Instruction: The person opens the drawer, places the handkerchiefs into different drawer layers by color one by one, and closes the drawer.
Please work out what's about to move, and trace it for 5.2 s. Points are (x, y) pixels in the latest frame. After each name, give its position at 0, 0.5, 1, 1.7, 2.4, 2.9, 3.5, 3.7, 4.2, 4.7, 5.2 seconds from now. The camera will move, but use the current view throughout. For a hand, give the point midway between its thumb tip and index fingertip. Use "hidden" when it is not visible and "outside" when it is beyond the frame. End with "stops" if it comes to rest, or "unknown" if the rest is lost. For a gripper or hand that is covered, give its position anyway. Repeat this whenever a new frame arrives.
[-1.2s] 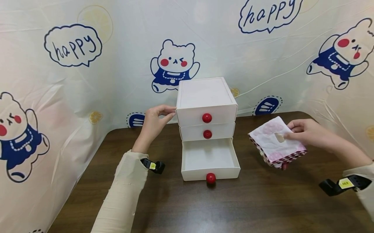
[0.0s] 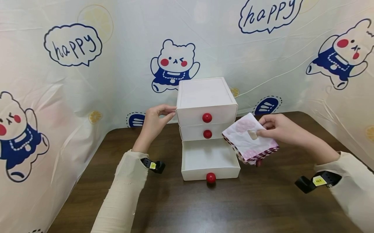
stack of folded pink and checkered handkerchiefs: (250, 138) (237, 138) (224, 138) (205, 138) (200, 149) (205, 150) (209, 154) (209, 154) (209, 155) stops
right hand: (252, 133) (240, 132) (227, 133) (210, 133) (203, 145) (207, 148) (212, 153) (213, 154) (214, 154) stops

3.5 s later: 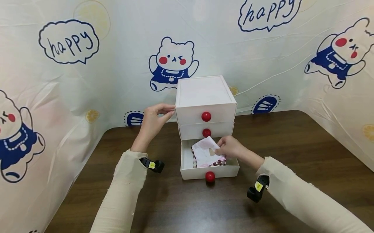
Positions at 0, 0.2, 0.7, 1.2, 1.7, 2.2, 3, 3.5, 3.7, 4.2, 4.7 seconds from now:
right hand: (211, 152) (212, 153) (213, 153) (216, 153) (216, 152) (217, 150) (227, 151) (231, 158) (232, 163) (224, 174) (215, 182)

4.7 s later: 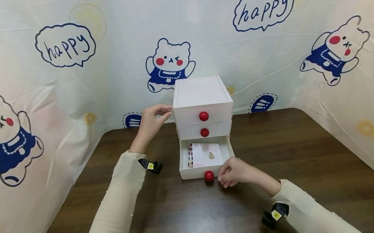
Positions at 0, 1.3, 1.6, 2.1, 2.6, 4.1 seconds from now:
white drawer with red knob: (209, 163) (207, 158) (208, 156) (207, 152) (205, 148) (204, 144)
right hand: (214, 181) (207, 176) (207, 172) (206, 165) (204, 158) (202, 151)

